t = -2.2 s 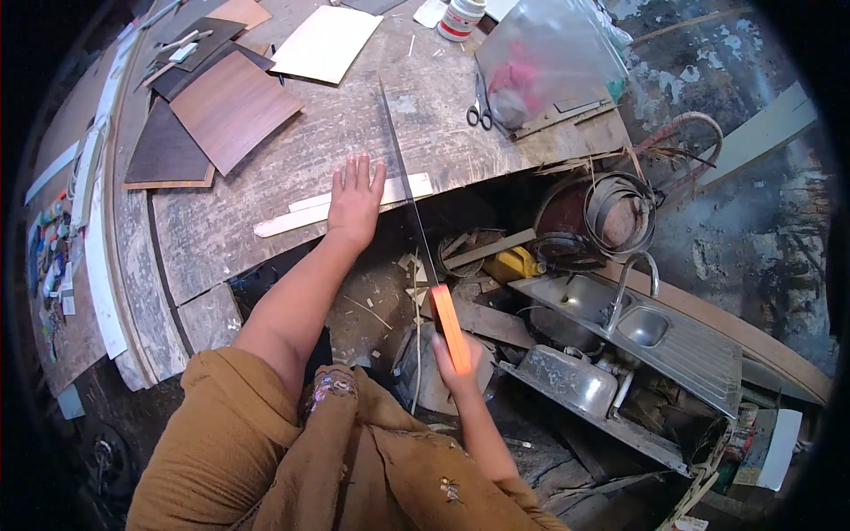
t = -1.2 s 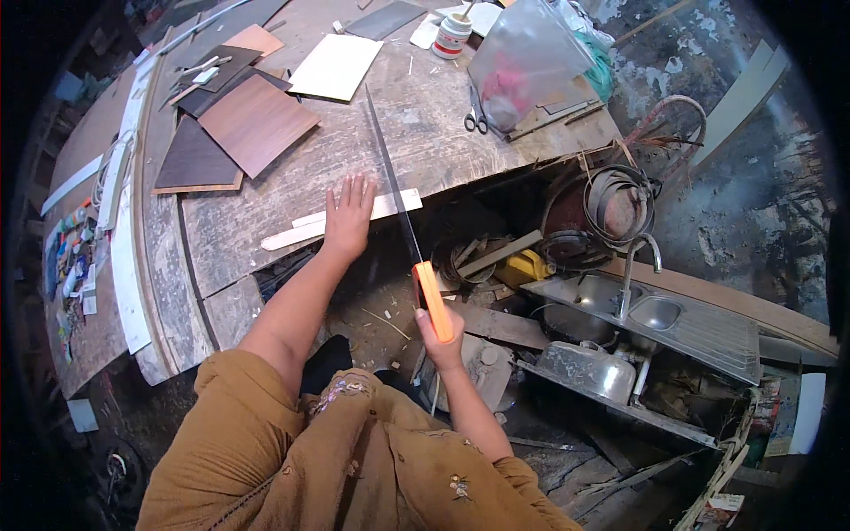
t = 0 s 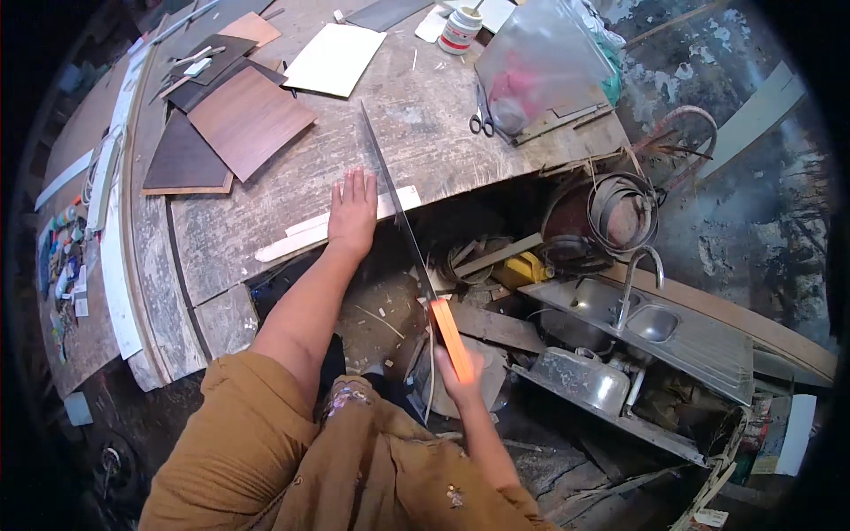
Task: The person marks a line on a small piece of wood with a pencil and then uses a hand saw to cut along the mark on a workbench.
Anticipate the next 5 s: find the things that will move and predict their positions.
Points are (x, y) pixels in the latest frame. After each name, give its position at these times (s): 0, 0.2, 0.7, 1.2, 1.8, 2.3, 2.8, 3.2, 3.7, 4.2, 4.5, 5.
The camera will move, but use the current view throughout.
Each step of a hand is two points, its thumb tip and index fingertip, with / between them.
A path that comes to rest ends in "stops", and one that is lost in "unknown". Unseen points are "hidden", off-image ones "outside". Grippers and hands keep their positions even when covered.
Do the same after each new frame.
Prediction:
hand saw with orange handle: (421, 263) (408, 231) (414, 239) (410, 240) (409, 232) (431, 271) (408, 275) (413, 279) (414, 279) (416, 285) (409, 220) (411, 232)
pale wood strip: (339, 224) (342, 223) (339, 224) (341, 221) (335, 217) (335, 217) (334, 213) (340, 215) (343, 204) (338, 209) (345, 208) (346, 212)
left hand: (366, 204)/(371, 174) (370, 204)/(373, 174) (365, 206)/(369, 175) (362, 205)/(369, 174) (357, 201)/(362, 170) (354, 201)/(362, 169) (356, 201)/(366, 171) (365, 228)/(371, 175) (366, 210)/(375, 168) (364, 212)/(373, 170) (372, 212)/(380, 171) (373, 209)/(378, 173)
right hand: (433, 348)/(441, 351) (423, 313)/(428, 317) (431, 325)/(438, 331) (423, 322)/(429, 325) (417, 309)/(425, 314) (446, 353)/(449, 354) (409, 370)/(419, 378) (417, 371)/(422, 371) (416, 369)/(420, 375) (416, 370)/(422, 374) (409, 296)/(415, 307) (416, 315)/(421, 321)

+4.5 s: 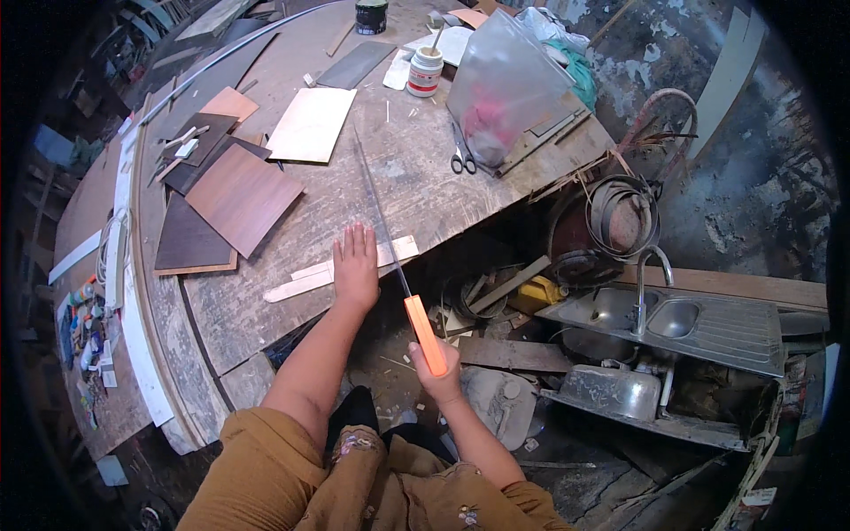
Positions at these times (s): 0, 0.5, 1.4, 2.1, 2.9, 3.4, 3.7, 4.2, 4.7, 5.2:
hand saw with orange handle: (400, 272) (404, 283) (432, 329) (419, 293) (444, 276) (465, 294) (455, 308) (434, 315) (416, 315) (426, 309)
pale wood strip: (340, 269) (342, 273) (342, 270) (331, 272) (326, 273) (326, 266) (334, 268) (359, 240) (361, 244) (367, 249)
left hand: (366, 269)/(367, 229) (367, 266)/(365, 231) (368, 265)/(366, 228) (369, 264)/(369, 224) (366, 266)/(362, 226) (365, 241)/(376, 230) (336, 203)/(335, 193) (298, 247)/(291, 229) (301, 262)/(297, 252) (308, 271)/(300, 256)
right hand: (413, 345)/(420, 353) (422, 361)/(429, 366) (456, 412)/(461, 411) (444, 376)/(451, 381) (485, 369)/(486, 377) (490, 391)/(495, 400) (476, 405)/(483, 414) (460, 409)/(467, 413) (445, 401)/(457, 408) (447, 394)/(458, 400)

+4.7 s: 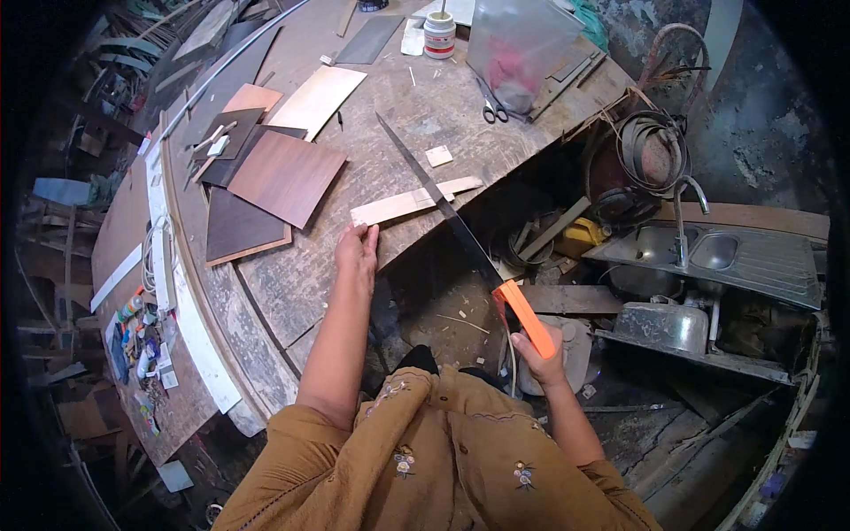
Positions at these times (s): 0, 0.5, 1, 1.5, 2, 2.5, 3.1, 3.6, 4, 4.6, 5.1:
pale wood strip: (413, 202) (420, 205) (432, 204) stops
left hand: (358, 226)/(352, 219) (366, 233)/(356, 221) (425, 228)/(403, 191) (425, 240)/(411, 194) (423, 238)/(412, 193) (424, 238)/(412, 193) (423, 237)/(411, 193) (423, 238)/(411, 193) (424, 238)/(413, 194) (424, 238)/(413, 193) (418, 226)/(412, 194)

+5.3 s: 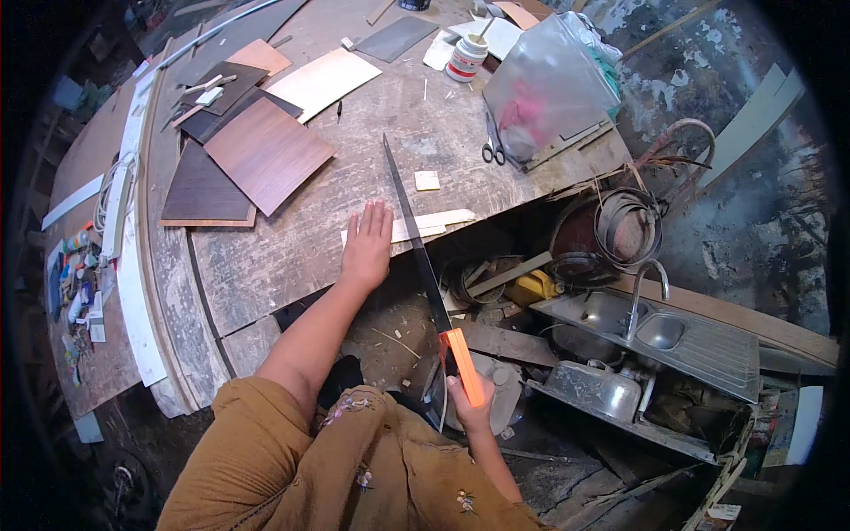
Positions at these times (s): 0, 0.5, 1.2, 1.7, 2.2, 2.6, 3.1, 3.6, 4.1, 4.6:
hand saw with orange handle: (433, 292) (430, 283) (434, 282) (431, 286) (427, 283) (427, 270) (428, 270) (427, 274) (427, 268) (425, 264)
right hand: (449, 379)/(457, 389) (441, 367)/(446, 377) (449, 370)/(455, 380) (450, 373)/(455, 381) (439, 369)/(447, 379) (444, 355)/(452, 366) (443, 354)/(450, 363) (439, 357)/(446, 367) (441, 353)/(448, 364) (440, 349)/(448, 359)

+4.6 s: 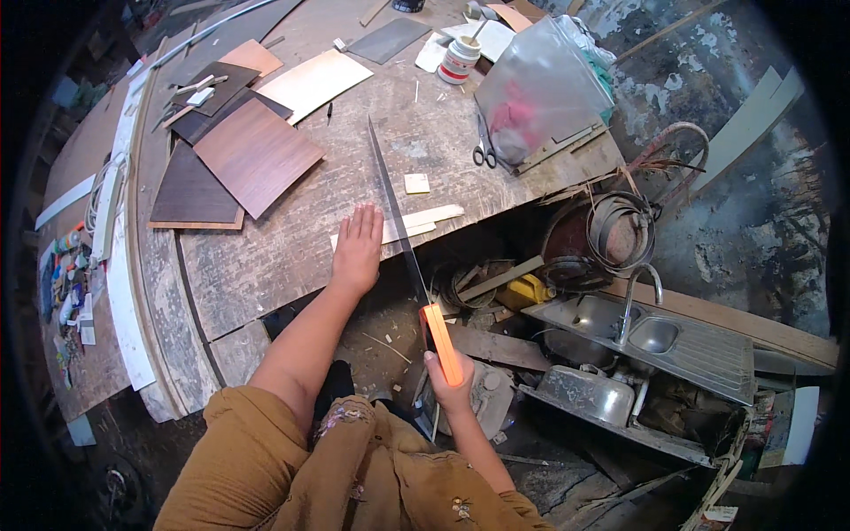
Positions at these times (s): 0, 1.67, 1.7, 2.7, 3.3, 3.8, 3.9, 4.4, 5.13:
hand saw with orange handle: (414, 269) (414, 265) (411, 258) (413, 281) (412, 263) (408, 280) (405, 283) (412, 308) (402, 261)
right hand: (429, 356)/(438, 366) (430, 355)/(438, 361) (428, 344)/(435, 350) (424, 368)/(428, 369) (421, 345)/(426, 350) (414, 364)/(421, 367) (411, 366)/(418, 369) (426, 391)/(432, 394) (415, 344)/(422, 350)

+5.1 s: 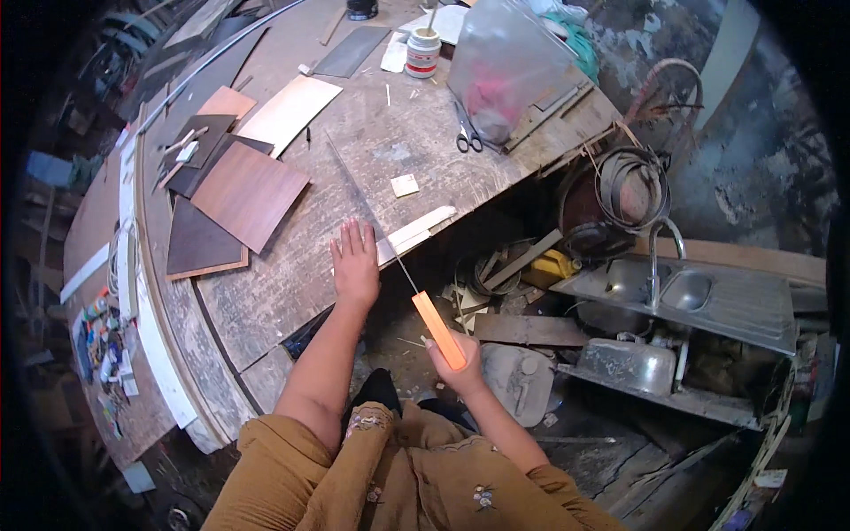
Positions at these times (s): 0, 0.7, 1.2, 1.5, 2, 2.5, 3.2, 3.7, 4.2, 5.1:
hand saw with orange handle: (401, 265) (416, 287) (424, 290) (410, 272) (409, 268) (406, 270) (422, 286) (413, 279) (416, 268) (430, 297)
right hand: (429, 345)/(438, 349) (449, 367)/(456, 372) (457, 370)/(466, 377) (443, 349)/(451, 354) (444, 346)/(453, 351) (441, 347)/(450, 353) (458, 364)/(468, 369) (445, 357)/(453, 360) (448, 348)/(458, 354) (464, 376)/(473, 383)

